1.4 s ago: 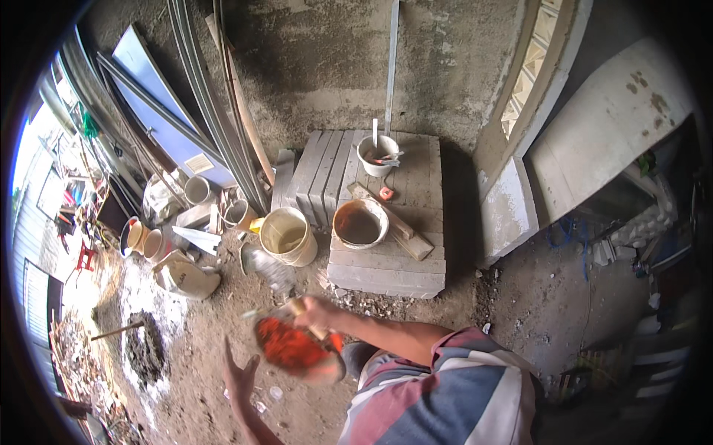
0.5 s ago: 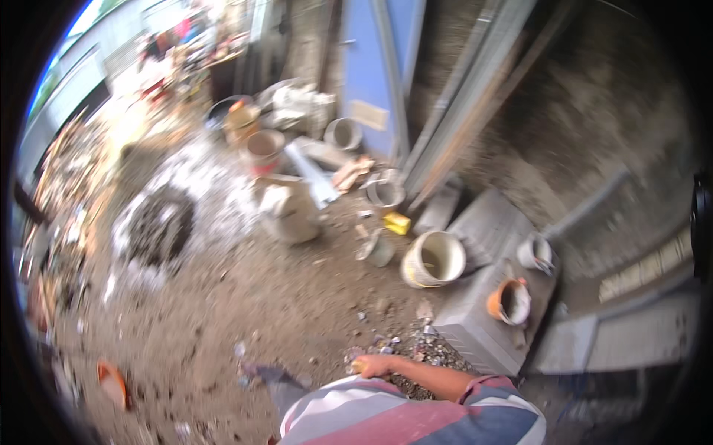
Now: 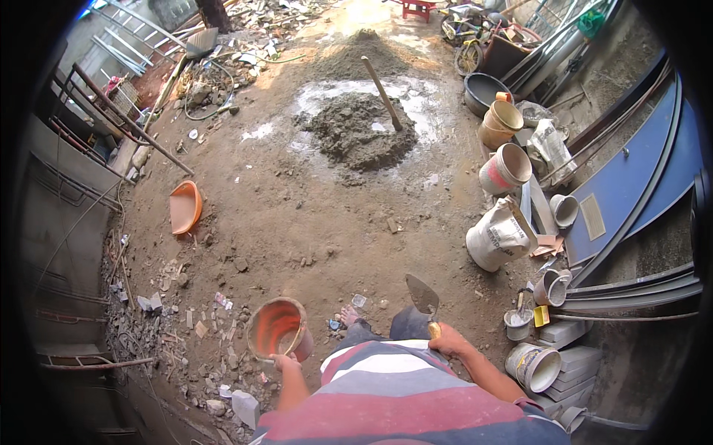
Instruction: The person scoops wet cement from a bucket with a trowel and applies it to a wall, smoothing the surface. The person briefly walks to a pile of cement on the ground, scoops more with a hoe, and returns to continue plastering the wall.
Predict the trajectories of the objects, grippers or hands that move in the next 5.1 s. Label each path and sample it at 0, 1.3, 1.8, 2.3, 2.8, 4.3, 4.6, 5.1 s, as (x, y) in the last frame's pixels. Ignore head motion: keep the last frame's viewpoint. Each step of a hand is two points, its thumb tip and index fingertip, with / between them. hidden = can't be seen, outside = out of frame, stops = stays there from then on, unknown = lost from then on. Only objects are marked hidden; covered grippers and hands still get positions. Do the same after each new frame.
orange cement bucket with green handle grip: (278, 330) (390, 174) (401, 211) (411, 201) stops
steel trowel with wooden handle: (427, 306) (415, 204) (398, 241) (366, 223) stops
hoe with long wooden handle: (382, 95) (382, 95) (364, 103) (353, 135) (371, 108) (383, 140) (372, 156) (363, 197)
left hand: (267, 354)/(278, 356) (371, 124)/(376, 113) (342, 84)/(344, 81) (318, 132)/(317, 131) (338, 118)/(337, 119) (380, 45)/(397, 69) (364, 64)/(372, 88) (303, 152)/(305, 152)
right hand: (428, 345)/(433, 333) (400, 187)/(403, 198) (392, 221)/(389, 230) (370, 129)/(367, 139) (370, 81)/(376, 84) (394, 148)/(388, 149) (413, 179)/(409, 182) (385, 173)/(384, 176)

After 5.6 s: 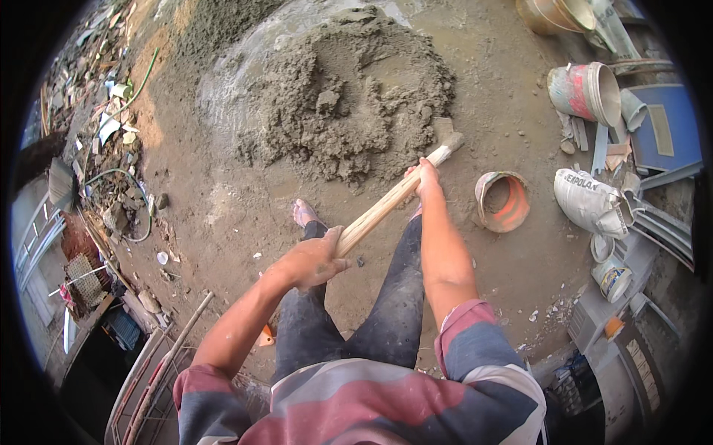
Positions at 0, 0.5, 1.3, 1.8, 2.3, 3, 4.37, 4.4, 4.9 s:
orange cement bucket with green handle grip: (502, 201) (502, 201) (502, 201) (502, 201) (502, 201) (504, 221) hidden hidden (569, 329)
steel trowel with wooden handle: (459, 251) (459, 251) (459, 251) (459, 251) (452, 248) (434, 361) hidden hidden (558, 411)
hoe with long wooden handle: (398, 194) (434, 240) (446, 242) (558, 261) hidden hidden (636, 342) stops
left hand: (350, 264)/(341, 229) (486, 392)/(483, 321) (326, 244)/(322, 232) (204, 249)/(190, 234) (473, 152)/(460, 139) (554, 221)/(548, 226) (583, 356)/(580, 357) (581, 355)/(578, 356) (586, 334)/(584, 336)
right hand: (421, 157)/(419, 163) (432, 172)/(425, 177) (469, 231)/(469, 235) (427, 236)/(427, 234) (435, 234)/(428, 243) (410, 354)/(410, 356) (586, 412)/(593, 410) (595, 415)/(602, 413) (548, 416)/(550, 415)

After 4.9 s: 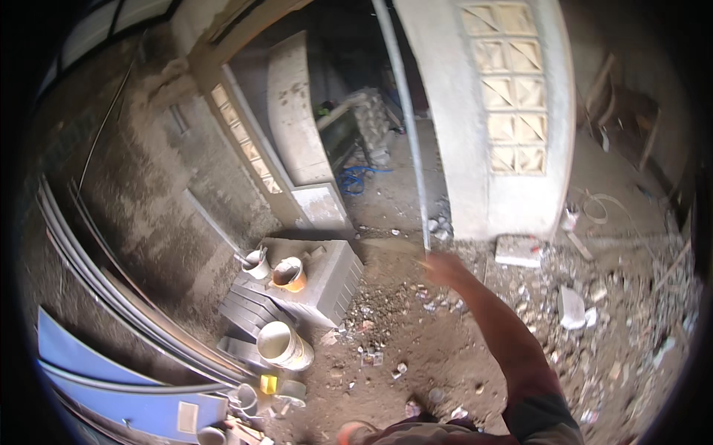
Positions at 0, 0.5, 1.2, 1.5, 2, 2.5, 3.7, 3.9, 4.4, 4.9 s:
orange cement bucket with green handle grip: (358, 434) (371, 360) (329, 224) (309, 213) (292, 233) (303, 237) (295, 220) stops
steel trowel with wooden handle: (403, 253) (412, 220) (419, 193) (405, 197) (307, 194) (293, 235) (291, 211) (294, 217) stops
left hand: (334, 409)/(337, 415) (341, 351)/(343, 354) (300, 212)/(301, 216) (289, 204)/(290, 205) (285, 227)/(287, 227) (287, 249)/(291, 252) (278, 220)/(283, 226) stops
right hand: (426, 273)/(422, 263) (509, 366)/(514, 368) (434, 209)/(437, 206) (424, 219)/(427, 217) (318, 189)/(316, 190) (304, 230)/(304, 232) (299, 209)/(299, 210) (300, 211)/(298, 213) (304, 211)/(306, 211) (306, 216)/(310, 214)

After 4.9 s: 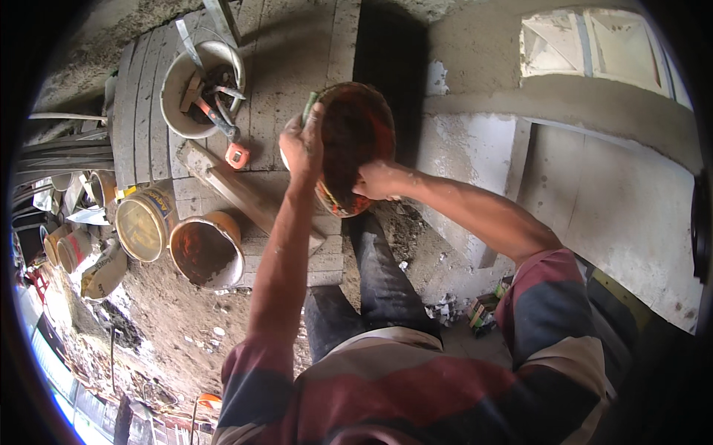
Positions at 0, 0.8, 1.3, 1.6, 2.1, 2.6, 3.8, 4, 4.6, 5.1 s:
orange cement bucket with green handle grip: (348, 149) (346, 148) (333, 158) (334, 149) (331, 151) (344, 151) (339, 158) (349, 160) (316, 159) (302, 163)
steel trowel with wooden handle: (356, 178) (353, 138) (339, 187) (356, 145) (355, 148) (361, 167) (392, 141) (376, 173) (342, 165) (336, 175)
left hand: (319, 106)/(316, 117) (314, 103)/(313, 111) (284, 131)/(288, 138) (300, 110)/(302, 112) (305, 122)/(303, 114) (321, 120)/(324, 114) (316, 133)/(312, 129) (325, 141)/(324, 138) (274, 138)/(274, 132) (259, 140)/(261, 138)
right hand: (362, 191)/(375, 193) (365, 157)/(368, 144) (327, 168)/(333, 189) (371, 167)/(375, 151) (363, 155)/(371, 141) (371, 184)/(375, 175) (402, 161)/(412, 157) (381, 174)/(390, 175) (360, 171)/(367, 167) (347, 189)/(351, 182)

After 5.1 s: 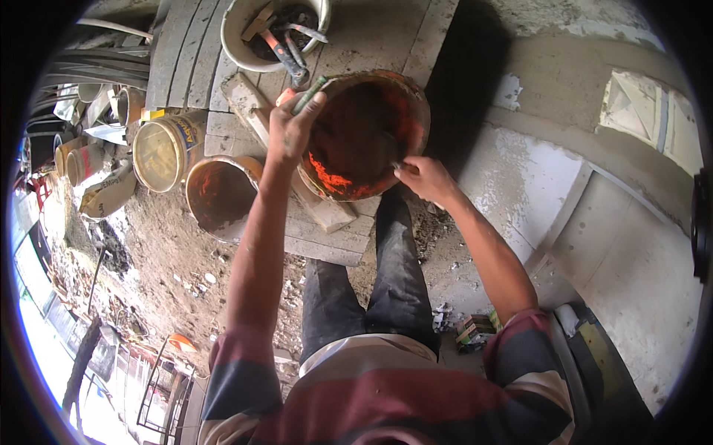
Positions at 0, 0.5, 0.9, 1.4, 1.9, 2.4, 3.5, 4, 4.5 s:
orange cement bucket with green handle grip: (362, 135) (339, 123) (322, 141) (293, 164) (366, 127) (359, 126) (301, 162) (306, 161) (379, 123)
steel trowel with wooden handle: (389, 157) (383, 159) (484, 122) (478, 96) (441, 116) (368, 164) (461, 92) (502, 147) (408, 152)
left hand: (322, 96)/(321, 95) (274, 96)/(283, 98) (252, 124)/(251, 125) (215, 137)/(222, 129) (323, 129)/(306, 121) (311, 118)/(317, 126) (228, 157)/(232, 143) (235, 152)/(245, 144) (354, 112)/(347, 103)
right hand: (397, 174)/(402, 169) (407, 196)/(411, 186) (482, 149)/(492, 145) (481, 102)/(479, 104) (476, 154)/(478, 142) (376, 181)/(381, 167) (469, 107)/(469, 107) (506, 167)/(505, 166) (416, 153)/(417, 150)

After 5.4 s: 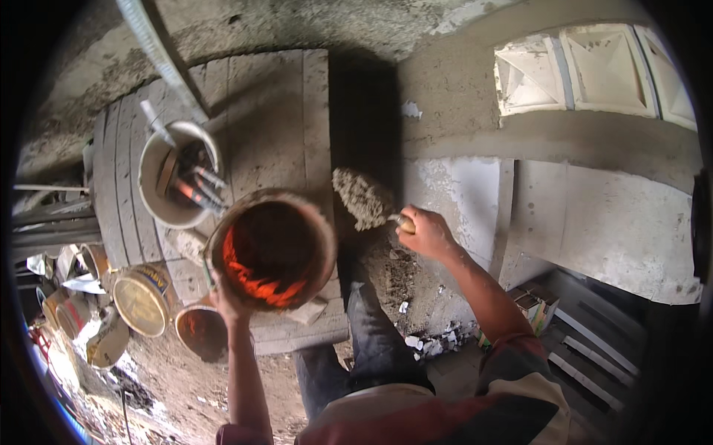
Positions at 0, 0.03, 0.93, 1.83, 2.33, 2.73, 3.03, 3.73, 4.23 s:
orange cement bucket with green handle grip: (272, 249) (272, 249) (277, 274) (281, 241) (272, 256) (260, 283) (274, 267) (298, 243) (284, 240)
steel trowel with wooden handle: (373, 205) (383, 192) (437, 176) (325, 231) (397, 154) (395, 129) (442, 168) (318, 269) (356, 216)
left hand: (220, 265)/(226, 257) (216, 270)/(222, 260) (227, 304)/(224, 299) (226, 248)/(238, 253) (211, 275)/(218, 274) (189, 303)/(191, 290) (216, 292)/(222, 290) (262, 257)/(269, 261) (231, 245)/(239, 241)
right hand: (399, 231)/(402, 216) (407, 220)/(411, 205) (446, 189)/(446, 183) (342, 254)/(342, 243) (410, 181)/(417, 171) (399, 137)/(399, 139) (441, 187)/(446, 186) (332, 283)/(329, 271) (395, 235)/(396, 223)

